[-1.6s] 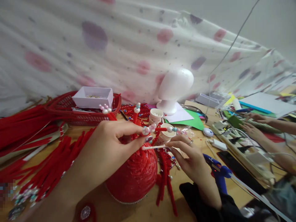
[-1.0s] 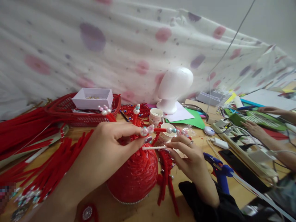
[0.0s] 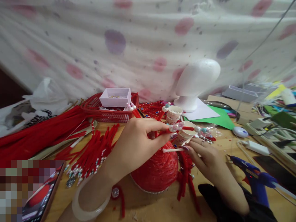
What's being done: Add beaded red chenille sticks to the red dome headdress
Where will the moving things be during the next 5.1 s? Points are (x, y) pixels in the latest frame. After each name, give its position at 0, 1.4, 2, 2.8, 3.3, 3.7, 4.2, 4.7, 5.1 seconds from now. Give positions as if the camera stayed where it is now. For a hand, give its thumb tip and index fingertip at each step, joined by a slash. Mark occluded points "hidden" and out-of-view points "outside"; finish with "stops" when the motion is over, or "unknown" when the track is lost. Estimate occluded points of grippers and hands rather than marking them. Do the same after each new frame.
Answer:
thin wooden stick with white tip: (175, 150) (175, 144) (181, 144) (175, 150) (178, 149) (177, 149) (177, 146) (177, 145) (181, 145)
bunch of beaded red chenille sticks: (164, 125) (162, 126) (163, 129) (160, 123) (158, 127) (156, 126) (157, 125) (158, 125) (160, 124)
left hand: (170, 133)/(176, 135) (166, 133)/(161, 141) (171, 140)/(175, 141) (166, 137)/(175, 139) (166, 139)/(169, 146) (167, 138)/(168, 148) (166, 138)/(167, 150) (166, 138)/(174, 142) (166, 138)/(174, 139)
right hand: (187, 146)/(187, 155) (187, 144)/(186, 145) (190, 144)/(189, 145) (188, 147)/(189, 153) (190, 148)/(192, 153) (191, 148)/(192, 152) (191, 146)/(190, 150) (193, 145)/(192, 148) (196, 145)/(195, 148)

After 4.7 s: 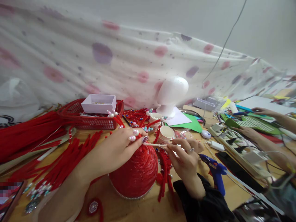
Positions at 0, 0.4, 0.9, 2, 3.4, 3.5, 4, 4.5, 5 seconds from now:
thin wooden stick with white tip: (155, 146) (158, 145) (156, 148) (155, 147) (156, 150) (156, 150) (159, 152) (151, 150) (159, 144)
left hand: (144, 138)/(151, 141) (145, 138)/(152, 139) (146, 137)/(152, 139) (145, 137)/(153, 141) (140, 137)/(145, 145) (140, 137)/(145, 146) (141, 137)/(145, 144) (142, 138)/(144, 147) (142, 137)/(144, 146)
right hand: (167, 144)/(167, 146) (170, 144)/(169, 146) (167, 145)/(167, 148) (167, 146)/(168, 150) (167, 151)/(165, 153) (167, 151)/(166, 154) (169, 150)/(172, 160) (160, 142)/(167, 156) (168, 137)/(170, 153)

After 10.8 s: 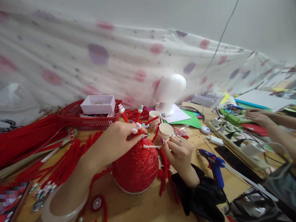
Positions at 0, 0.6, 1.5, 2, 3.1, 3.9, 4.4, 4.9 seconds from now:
thin wooden stick with white tip: (153, 147) (152, 143) (154, 141) (152, 142) (154, 141) (154, 145) (155, 144) (153, 145)
right hand: (163, 139)/(168, 154) (161, 138)/(163, 145) (163, 138)/(165, 141) (160, 139)/(163, 145) (161, 138)/(162, 144) (161, 143)/(165, 147) (164, 140)/(162, 142) (168, 140)/(162, 144)

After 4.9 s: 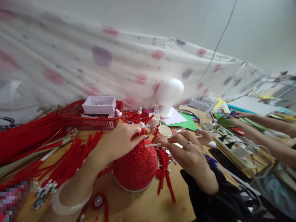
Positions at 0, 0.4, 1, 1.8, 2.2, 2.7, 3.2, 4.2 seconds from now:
thin wooden stick with white tip: (154, 145) (147, 143) (148, 137) (149, 140) (148, 140) (147, 141) (146, 141) (151, 140)
left hand: (145, 134)/(147, 134) (144, 131)/(144, 136) (142, 132)/(142, 137) (142, 133)/(145, 135) (143, 133)/(144, 135) (142, 133)/(143, 137) (142, 134)/(142, 138) (142, 135)/(142, 140)
right hand: (168, 140)/(162, 144) (150, 133)/(156, 147) (160, 128)/(159, 140) (158, 129)/(161, 141) (152, 133)/(159, 142) (153, 131)/(157, 140) (155, 130)/(160, 139) (156, 128)/(159, 138)

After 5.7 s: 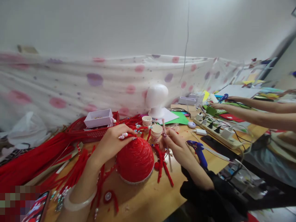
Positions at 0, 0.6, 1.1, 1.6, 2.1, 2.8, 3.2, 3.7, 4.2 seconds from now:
thin wooden stick with white tip: (166, 136) (159, 132) (144, 148) (135, 140) (134, 140) (135, 142) (135, 142) (133, 141) (132, 140)
left hand: (134, 136)/(136, 136) (140, 129)/(141, 130) (129, 153)/(130, 147) (118, 146)/(120, 147) (116, 144)/(119, 143) (115, 152)/(122, 142) (116, 153)/(121, 143) (117, 147)/(120, 141) (114, 143)/(116, 150)
right hand: (162, 133)/(163, 141) (157, 132)/(157, 137) (149, 146)/(149, 148) (151, 130)/(152, 138) (149, 132)/(145, 133) (151, 143)/(148, 132) (150, 141)/(148, 130) (148, 135)/(145, 128) (145, 131)/(140, 129)

